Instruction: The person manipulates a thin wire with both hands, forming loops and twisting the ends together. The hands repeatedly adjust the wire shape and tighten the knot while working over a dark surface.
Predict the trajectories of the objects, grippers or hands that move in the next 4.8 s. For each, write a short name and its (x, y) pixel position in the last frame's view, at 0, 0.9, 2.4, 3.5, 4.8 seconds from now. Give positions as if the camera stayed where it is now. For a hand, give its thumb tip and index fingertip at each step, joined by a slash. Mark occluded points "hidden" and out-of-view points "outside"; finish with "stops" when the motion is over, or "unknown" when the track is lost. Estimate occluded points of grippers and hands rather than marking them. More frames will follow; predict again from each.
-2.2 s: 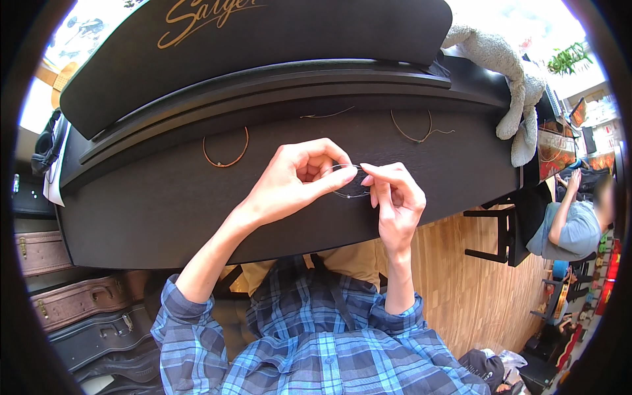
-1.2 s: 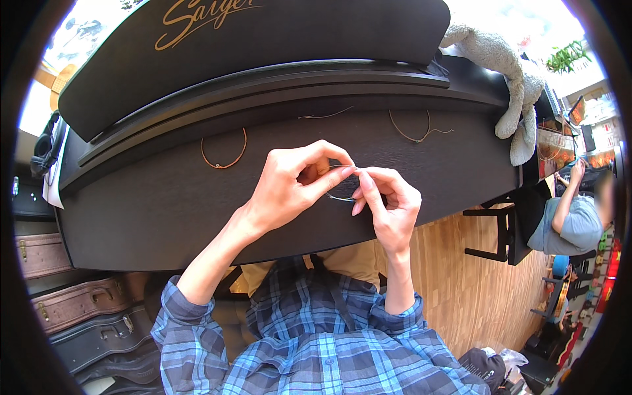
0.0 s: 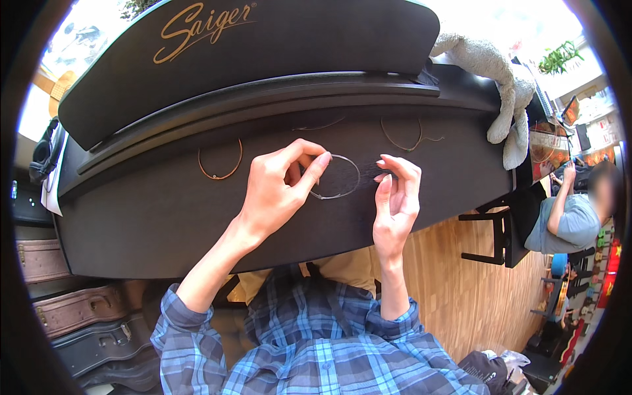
coiled silver wire: (334, 177) (361, 140) (361, 127) stops
left hand: (323, 163)/(321, 155) (312, 155)/(299, 134) (362, 279)/(375, 275) (363, 301)/(368, 295) (177, 233)/(154, 218)
right hand: (372, 177)/(382, 157) (358, 161)/(367, 151) (366, 230)/(371, 223) (333, 284)/(328, 289) (439, 181)/(450, 163)

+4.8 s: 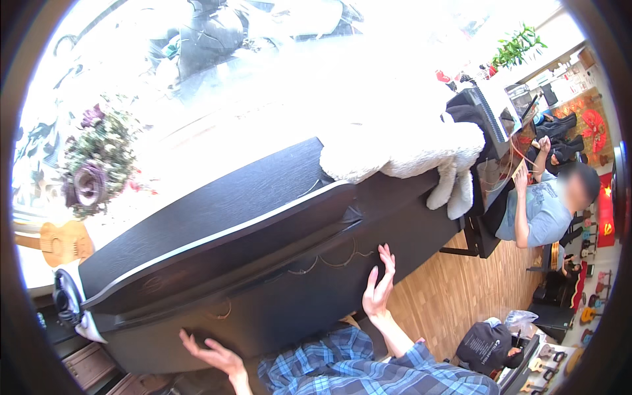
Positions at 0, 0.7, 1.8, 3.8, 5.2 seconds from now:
grey plush rabbit: (420, 150) (488, 88) (425, 161) stops
long thin silver wire: hidden hidden hidden (289, 303) (222, 345)
left hand: (205, 341)/(184, 335) (209, 378)/(205, 376) (234, 380)/(228, 379) outside (302, 356)/(308, 349)
right hand: (377, 267)/(386, 251) (497, 115)/(512, 81) (357, 101)/(353, 95) (465, 315)/(416, 284) (332, 343)/(336, 345)

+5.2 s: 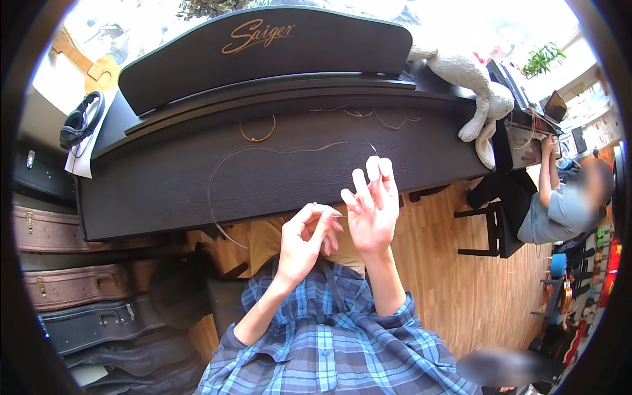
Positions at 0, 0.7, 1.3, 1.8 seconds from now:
long thin silver wire: (247, 150) (279, 156) (274, 162) (257, 207)
left hand: (330, 215)/(338, 213) (307, 171)/(312, 175) (310, 166)/(315, 162) (311, 172)/(312, 171)
right hand: (379, 173)/(383, 178) (339, 156)/(346, 135) (327, 171)/(323, 166) (325, 173)/(316, 159)

